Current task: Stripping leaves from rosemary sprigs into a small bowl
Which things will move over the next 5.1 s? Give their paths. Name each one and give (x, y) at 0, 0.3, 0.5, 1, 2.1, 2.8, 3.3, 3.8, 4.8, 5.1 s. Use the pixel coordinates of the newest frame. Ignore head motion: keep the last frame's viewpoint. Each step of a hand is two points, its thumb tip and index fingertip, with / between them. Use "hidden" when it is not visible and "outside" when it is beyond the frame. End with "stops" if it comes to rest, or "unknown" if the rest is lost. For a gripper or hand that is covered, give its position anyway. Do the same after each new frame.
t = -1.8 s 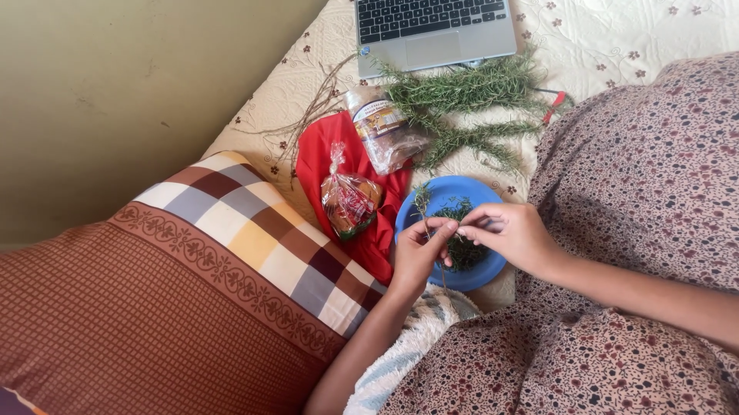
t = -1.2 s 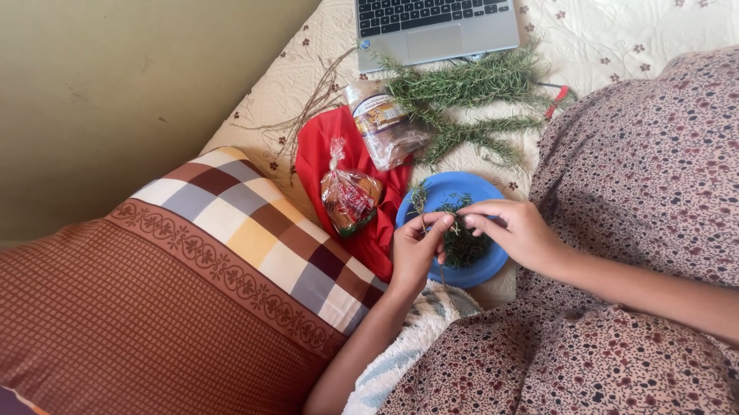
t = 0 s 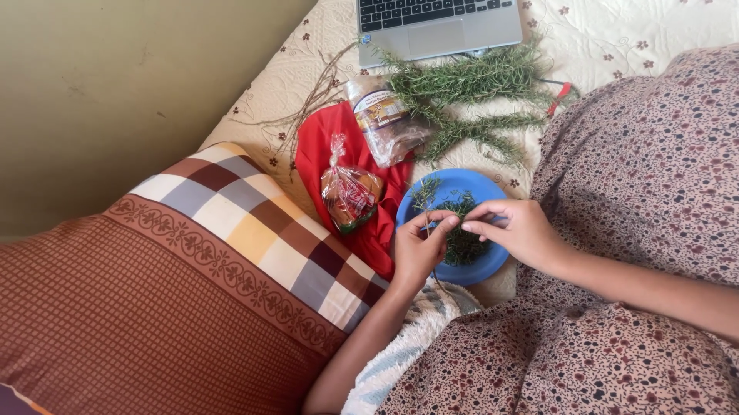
small rosemary twig: (461, 222) (462, 219) (464, 220) (472, 200) (463, 225) (465, 223) (468, 213) (464, 226) (469, 221) (465, 225)
left hand: (456, 220)/(453, 217) (460, 222)/(458, 221) (456, 221)/(458, 223) (449, 223)/(455, 218) (452, 217)/(453, 218) (467, 230)/(461, 226) (460, 223)/(459, 222) (464, 231)/(463, 228) (460, 223)/(457, 217) (467, 230)/(460, 216)
right hand: (468, 224)/(463, 219) (469, 220)/(465, 208) (474, 216)/(470, 210) (483, 198)/(479, 193) (474, 228)/(468, 219) (471, 224)/(466, 212) (487, 208)/(471, 201) (471, 223)/(462, 219) (478, 220)/(473, 216) (470, 226)/(461, 216)

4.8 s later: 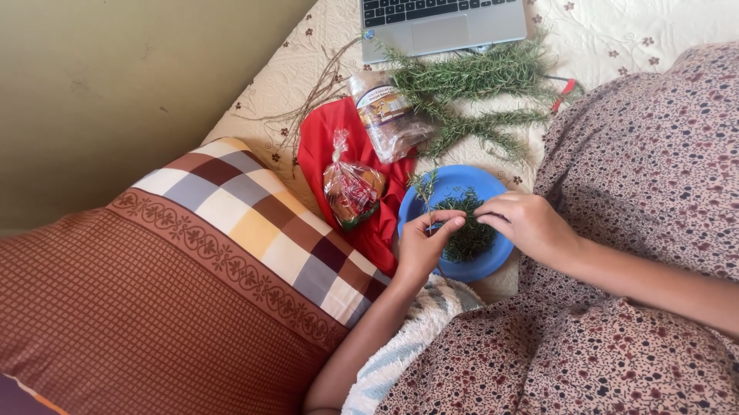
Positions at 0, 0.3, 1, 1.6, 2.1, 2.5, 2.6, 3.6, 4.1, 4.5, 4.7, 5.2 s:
long rosemary sprig: (430, 226) (434, 224) (413, 221) (413, 205) (420, 202) (453, 218) (461, 228) (472, 227) (445, 226) (439, 225) stops
small rosemary twig: (472, 217) (467, 220) (376, 138) (317, 85) hidden hidden hidden hidden hidden hidden hidden hidden
small rosemary twig: hidden hidden hidden hidden hidden hidden hidden hidden (470, 240) (472, 211) stops
left hand: (463, 219)/(460, 212) (470, 225)/(462, 211) (397, 198)/(413, 183) (413, 198)/(409, 184) (421, 197)/(418, 191) (445, 204)/(442, 198) (461, 216)/(455, 210) (464, 218)/(464, 217) (420, 200)/(429, 203) (457, 215)/(457, 211) (464, 223)/(457, 211) (462, 216)/(457, 210)
right hand: (481, 215)/(476, 212) (473, 221)/(464, 212) (504, 100)/(501, 96) (320, 83)/(317, 86) (338, 102)/(326, 96) (527, 209)/(519, 200) (510, 227)/(501, 213) (476, 218)/(477, 209) (474, 240)/(466, 233) (477, 215)/(478, 215) (479, 215)/(476, 214) (479, 211)/(473, 204)

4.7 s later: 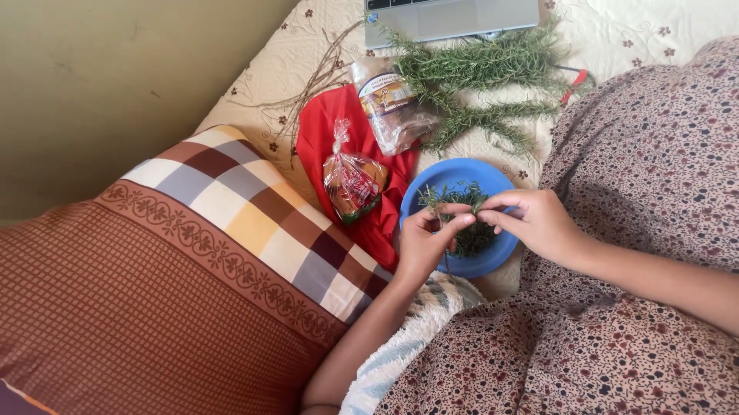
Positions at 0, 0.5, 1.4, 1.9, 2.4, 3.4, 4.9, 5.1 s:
left hand: (469, 221)/(461, 208) (467, 213)/(462, 207) (469, 216)/(464, 211) (466, 215)/(465, 216) (462, 211)/(464, 215) (453, 207)/(455, 212) (469, 216)/(469, 217) (472, 221)/(471, 221)
right hand: (484, 213)/(481, 211) (484, 208)/(478, 201) (480, 211)/(472, 197) (482, 217)/(475, 213) (488, 211)/(480, 206) (484, 225)/(478, 214) (488, 202)/(478, 194) (482, 215)/(475, 203)

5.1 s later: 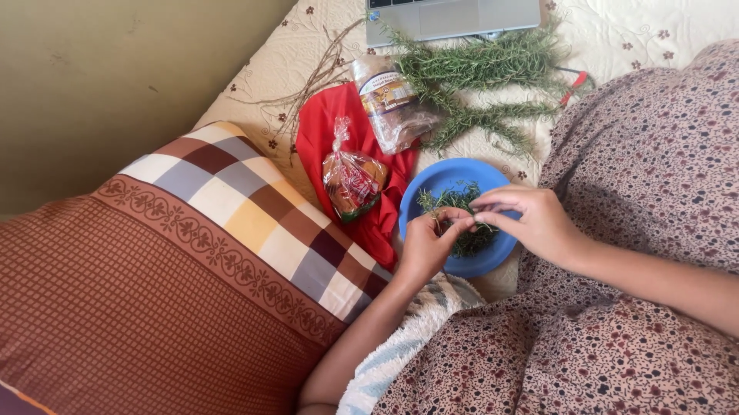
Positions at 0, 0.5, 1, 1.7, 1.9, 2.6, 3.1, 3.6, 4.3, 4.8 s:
left hand: (472, 220)/(471, 220) (472, 221)/(471, 220) (469, 217)/(467, 219) (458, 212)/(459, 216) (471, 223)/(460, 217) (467, 219)/(467, 214) (469, 223)/(467, 219) (469, 220)/(465, 215) (459, 211)/(463, 215) (451, 211)/(462, 202)
right hand: (482, 214)/(475, 203) (487, 207)/(483, 203) (488, 207)/(480, 204) (493, 214)/(486, 207) (491, 212)/(485, 205) (486, 219)/(479, 213) (481, 228)/(477, 223) (490, 215)/(483, 209) (484, 222)/(478, 215) (484, 221)/(475, 210)

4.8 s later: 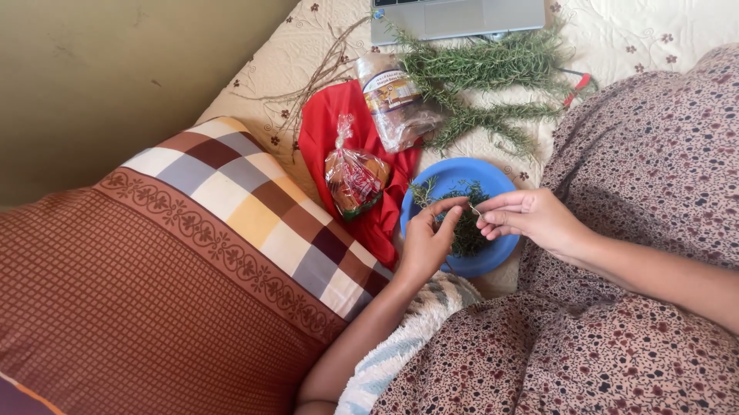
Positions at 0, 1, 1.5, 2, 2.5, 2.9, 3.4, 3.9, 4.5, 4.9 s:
long rosemary sprig: (435, 225) (438, 226) (437, 224) (438, 224) (438, 224) (446, 224) (444, 207) (452, 222) (503, 244) (491, 238)
small rosemary twig: (475, 210) (478, 220) (484, 228) (480, 228) (478, 218) (404, 141) (326, 60) hidden hidden hidden
left hand: (454, 210)/(465, 201) (474, 219)/(470, 217) (464, 212)/(466, 216) (469, 215)/(469, 217) (469, 215)/(469, 216) (461, 213)/(464, 202) (445, 205)/(453, 188) (456, 203)/(449, 193) (507, 234)/(504, 224) (495, 230)/(498, 222)
right hand: (486, 220)/(478, 210) (481, 226)/(478, 224) (491, 229)/(486, 227) (490, 230)/(485, 224) (487, 223)/(482, 217) (475, 143)/(469, 135) (328, 58)/(326, 63) (457, 118)/(443, 95) (506, 209)/(500, 188) (495, 206)/(491, 194)

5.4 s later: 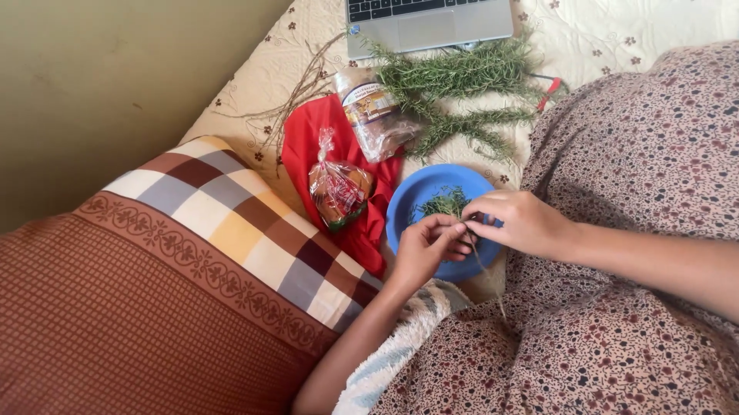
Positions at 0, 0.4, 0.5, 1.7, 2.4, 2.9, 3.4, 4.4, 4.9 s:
long rosemary sprig: (472, 246) (468, 238) (466, 237) (437, 258) (445, 258) (439, 256) (438, 251) (428, 256) (432, 255)
left hand: (464, 226)/(465, 225) (451, 219)/(450, 217) (449, 217)/(448, 215) (427, 215)/(435, 217) (464, 231)/(463, 229) (458, 222)/(456, 221) (451, 218)/(455, 212) (440, 212)/(440, 213) (453, 223)/(446, 213)
right hand: (467, 222)/(461, 216) (467, 212)/(461, 213) (467, 212)/(460, 212) (472, 222)/(468, 212) (476, 216)/(457, 196) (465, 212)/(461, 203) (465, 212)/(460, 207) (463, 216)/(455, 206) (465, 226)/(461, 220)

